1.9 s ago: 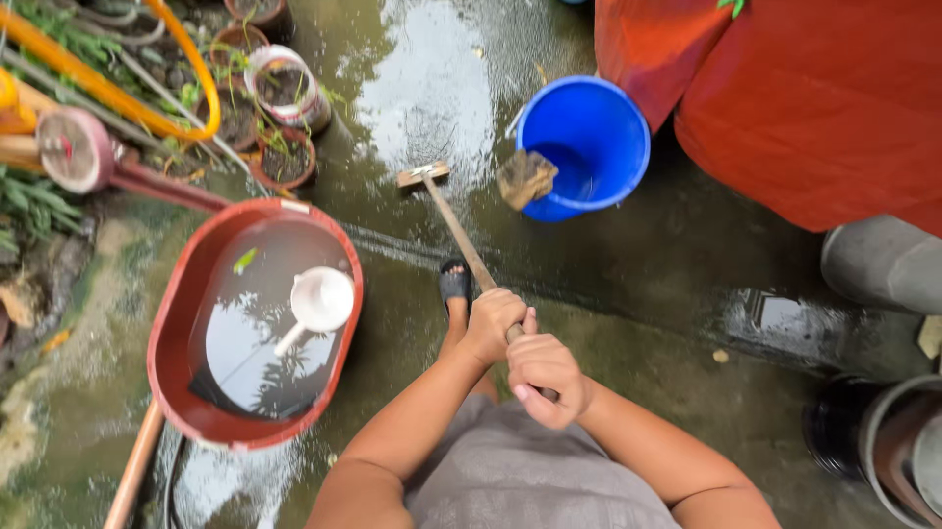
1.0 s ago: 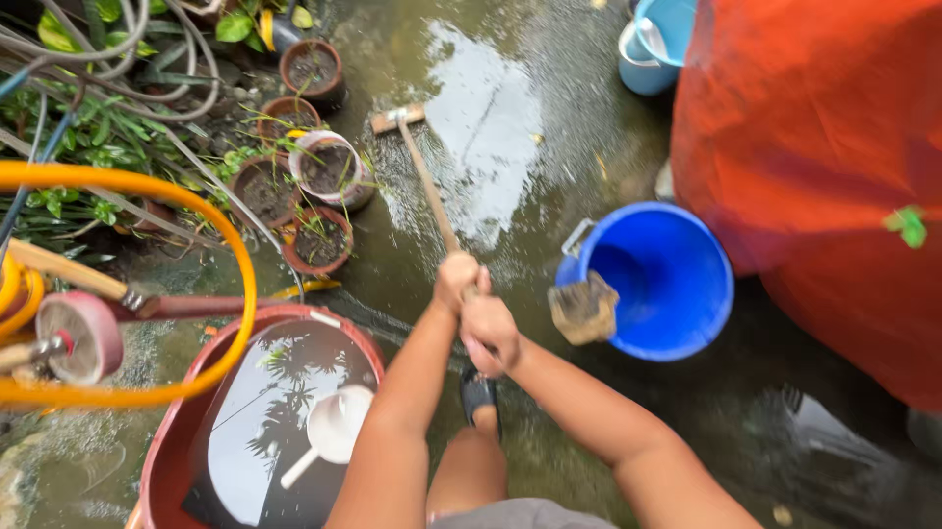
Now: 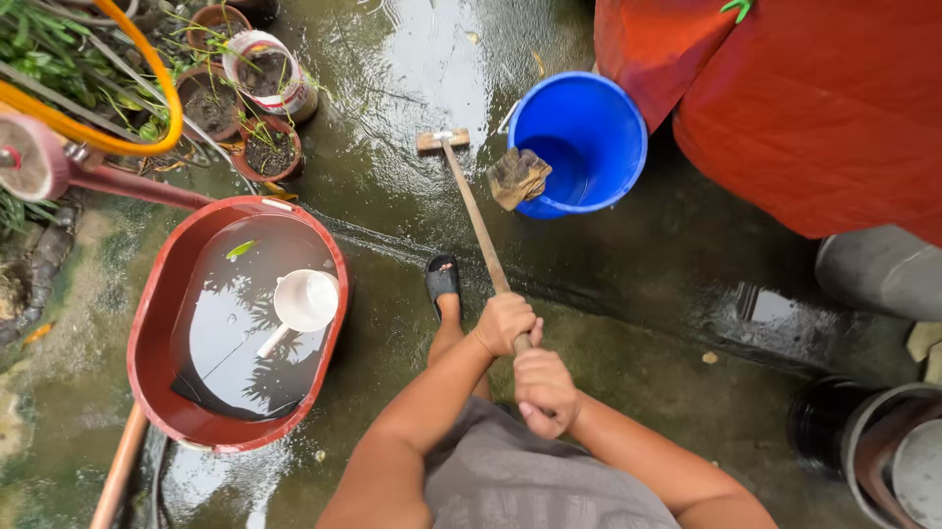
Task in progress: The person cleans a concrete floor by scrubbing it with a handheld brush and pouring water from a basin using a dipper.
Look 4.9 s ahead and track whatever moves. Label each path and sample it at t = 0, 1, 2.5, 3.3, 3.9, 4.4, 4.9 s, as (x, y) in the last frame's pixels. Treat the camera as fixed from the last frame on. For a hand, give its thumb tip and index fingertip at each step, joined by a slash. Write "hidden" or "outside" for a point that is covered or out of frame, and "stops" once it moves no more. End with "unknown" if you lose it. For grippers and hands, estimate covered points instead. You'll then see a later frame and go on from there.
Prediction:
long-handled wooden scrub brush: (483, 240) (454, 67) (464, 11) (478, 184) outside outside (518, 58)
left hand: (540, 321)/(522, 330) (502, 150)/(488, 155) (500, 109)/(487, 113) (552, 206)/(544, 202) outside outside (473, 217)/(444, 194)
right hand: (523, 401)/(526, 402) (477, 170)/(481, 177) (473, 110)/(476, 118) (577, 268)/(554, 224) (702, 13)/outside (720, 46)/(719, 29) (521, 184)/(510, 177)

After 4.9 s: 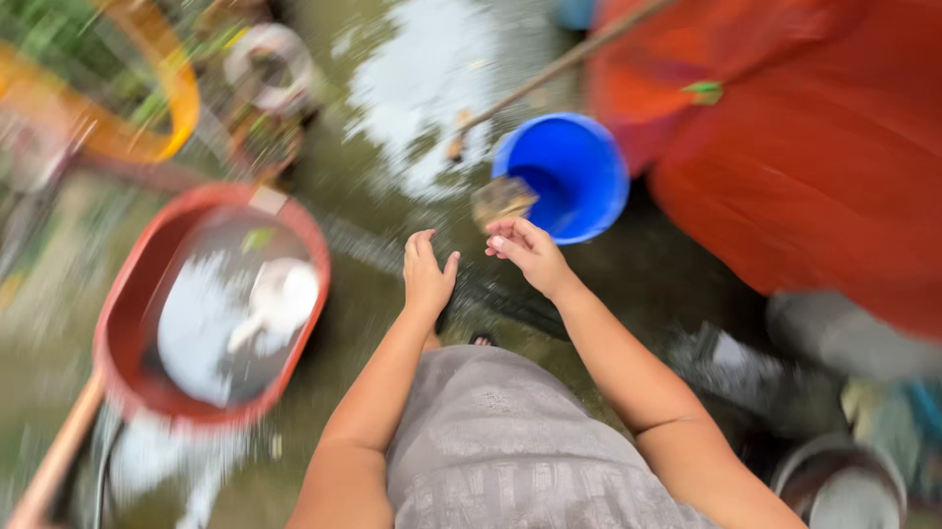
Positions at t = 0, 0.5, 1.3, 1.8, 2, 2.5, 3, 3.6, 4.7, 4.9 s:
white plastic dipper: (283, 298) (283, 298) (283, 298) (311, 275) (299, 273) (258, 307) (234, 422) outside outside outside
left hand: (457, 255)/(433, 231) (331, 426)/(300, 421) (350, 457)/(352, 455) (305, 439)/(308, 439) (289, 441)/(290, 437) (291, 469)/(291, 464) outside outside outside outside
right hand: (502, 237)/(494, 228) (367, 388)/(366, 383) (293, 352)/(295, 348) (310, 318)/(320, 316) (326, 324)/(334, 314) (297, 356)/(302, 352) (305, 443)/(307, 438) outside outside outside

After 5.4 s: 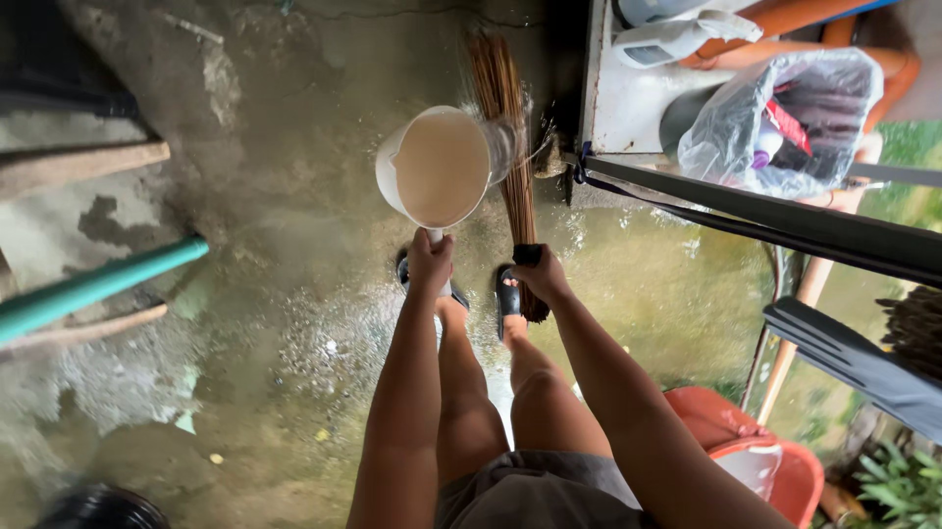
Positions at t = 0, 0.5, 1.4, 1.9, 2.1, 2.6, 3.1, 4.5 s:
white plastic dipper: (436, 169) (439, 143) (402, 131) (393, 159) (395, 172) (417, 189) (398, 203) (344, 212)
brown stick broom: (514, 176) (520, 202) (495, 100) (485, 127) (492, 184) (511, 233) (484, 235) (452, 96)
left hand: (453, 235)/(441, 238) (451, 216)/(446, 216) (434, 196)/(426, 200) (422, 221)/(416, 226) (423, 234)/(417, 236) (433, 250)/(428, 251) (411, 261)/(404, 256) (401, 249)/(395, 250)
right hand: (510, 269)/(529, 251) (514, 292)/(531, 280) (507, 191)/(522, 187) (507, 219)/(526, 201) (545, 281)/(558, 256) (534, 319)/(534, 310) (503, 317)/(506, 314) (475, 183)/(486, 172)

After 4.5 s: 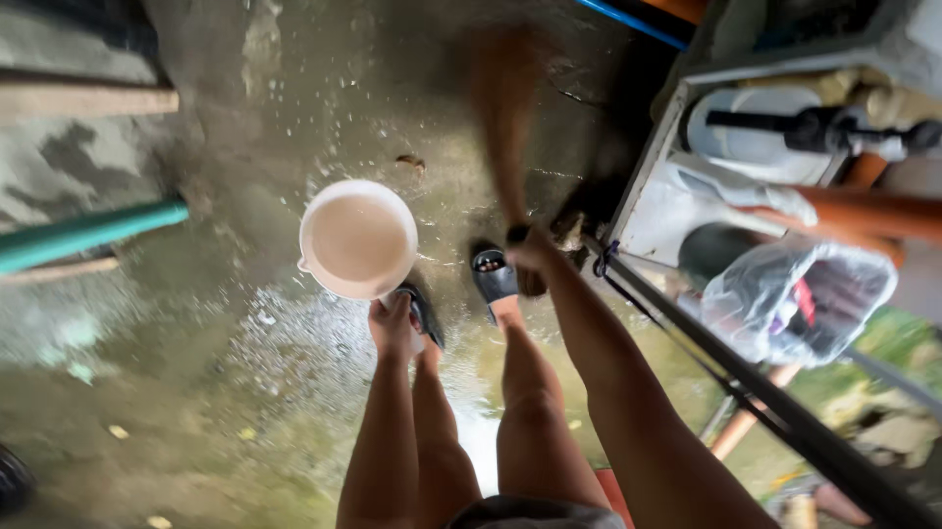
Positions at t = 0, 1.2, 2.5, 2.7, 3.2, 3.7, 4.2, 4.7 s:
white plastic dipper: (359, 241) (346, 195) (324, 266) (344, 298) (351, 333) (373, 364) (385, 385) (377, 393)
brown stick broom: (506, 162) (409, 78) (356, 149) (398, 61) (433, 175) (436, 318) (485, 362) (446, 331)
left hand: (407, 295)/(400, 294) (408, 231)/(407, 239) (386, 286)/(385, 292) (402, 318)/(404, 326) (409, 359)/(409, 368) (424, 395)/(423, 402) (432, 420)/(430, 424) (425, 425)/(423, 426)
right hand: (501, 252)/(514, 242) (514, 130)/(513, 115) (479, 178)/(471, 156) (464, 148)/(470, 129) (515, 256)/(513, 224) (526, 382)/(524, 355) (530, 435)/(534, 411) (476, 391)/(484, 375)

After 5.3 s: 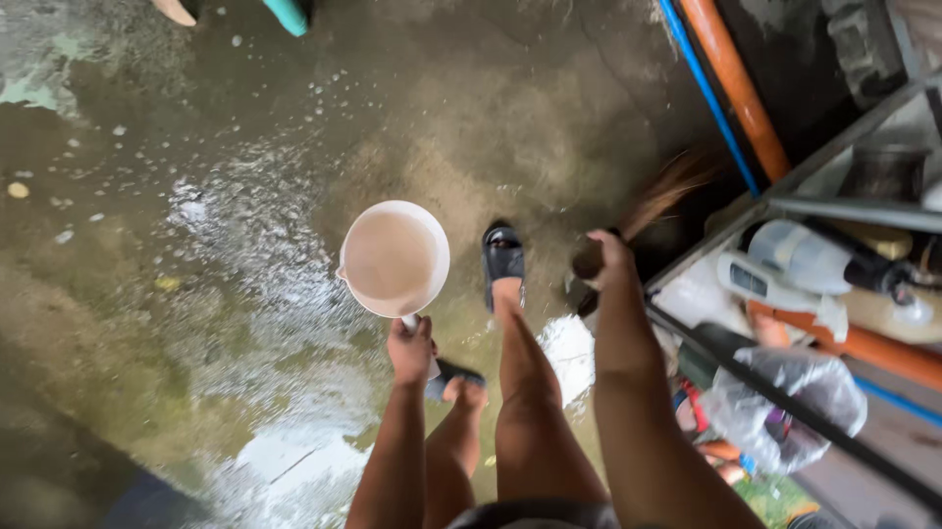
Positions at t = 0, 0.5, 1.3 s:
white plastic dipper: (395, 260) (417, 213) (450, 148)
brown stick broom: (648, 210) (509, 172) (618, 47)
left hand: (425, 317)/(420, 319) (460, 260)/(455, 268) (487, 204)/(485, 208)
right hand: (582, 225)/(585, 233) (584, 271)/(593, 243) (605, 134)/(614, 134)

